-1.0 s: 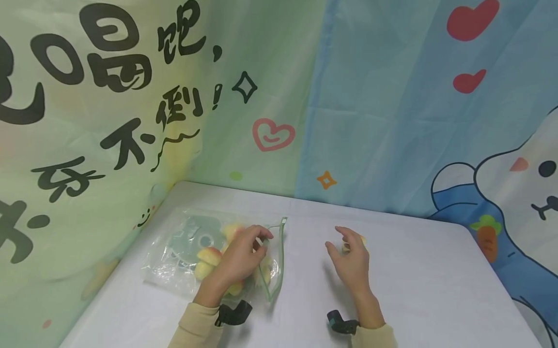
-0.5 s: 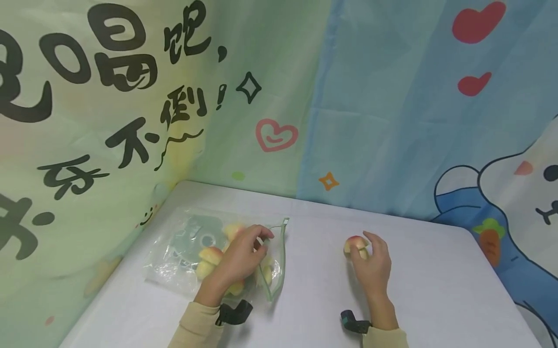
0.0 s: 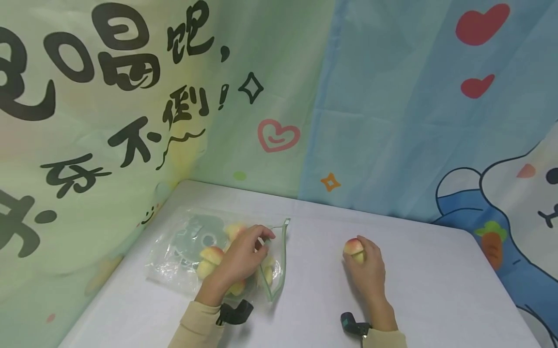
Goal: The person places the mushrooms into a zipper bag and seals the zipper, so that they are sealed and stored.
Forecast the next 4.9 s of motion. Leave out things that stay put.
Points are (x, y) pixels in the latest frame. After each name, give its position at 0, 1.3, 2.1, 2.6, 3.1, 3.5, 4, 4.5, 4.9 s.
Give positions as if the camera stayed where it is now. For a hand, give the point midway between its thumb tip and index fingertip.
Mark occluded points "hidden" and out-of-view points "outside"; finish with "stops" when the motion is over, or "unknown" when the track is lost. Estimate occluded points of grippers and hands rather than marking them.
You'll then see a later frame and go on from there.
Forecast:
yellow mushroom with reddish cap: (354, 250) (294, 255) (278, 261) (275, 264) hidden hidden hidden hidden hidden
left hand: (278, 240) (278, 241) (281, 243) (283, 243) (283, 244) stops
right hand: (357, 243) (300, 250) (284, 256) (281, 258) (276, 260) (272, 265) (294, 258) (287, 257) (280, 260)

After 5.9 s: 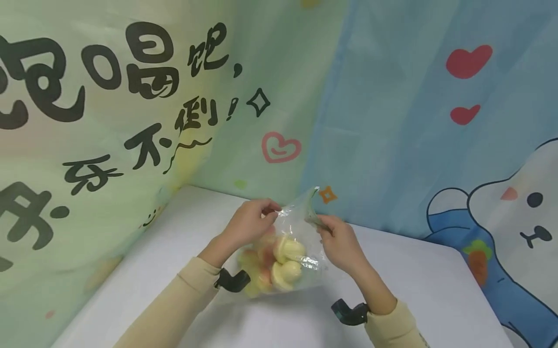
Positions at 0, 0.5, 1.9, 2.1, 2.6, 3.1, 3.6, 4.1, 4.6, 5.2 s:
clear zipper bag with green seal: (277, 253) (292, 249) (311, 262) (312, 260) (311, 260) (309, 259) (306, 257) (306, 257) (305, 262) (310, 269)
left hand: (285, 211) (289, 176) (294, 199) (288, 198) (304, 203) (284, 194) (270, 190) (267, 190) (273, 198) (277, 191)
right hand: (322, 221) (336, 197) (298, 196) (306, 198) (312, 204) (332, 205) (375, 217) (398, 226) (396, 229) (397, 223)

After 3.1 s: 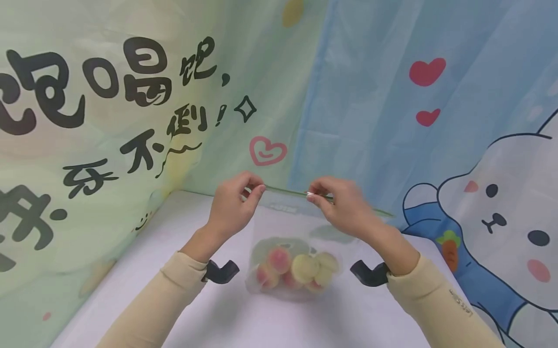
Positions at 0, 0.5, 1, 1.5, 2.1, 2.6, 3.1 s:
clear zipper bag with green seal: (295, 246) (292, 245) (293, 246) (292, 250) (296, 253) (296, 253) (297, 267)
left hand: (271, 189) (259, 186) (256, 187) (261, 194) (264, 185) (292, 176) (282, 249)
right hand: (314, 198) (352, 207) (373, 214) (371, 217) (370, 211) (353, 196) (337, 252)

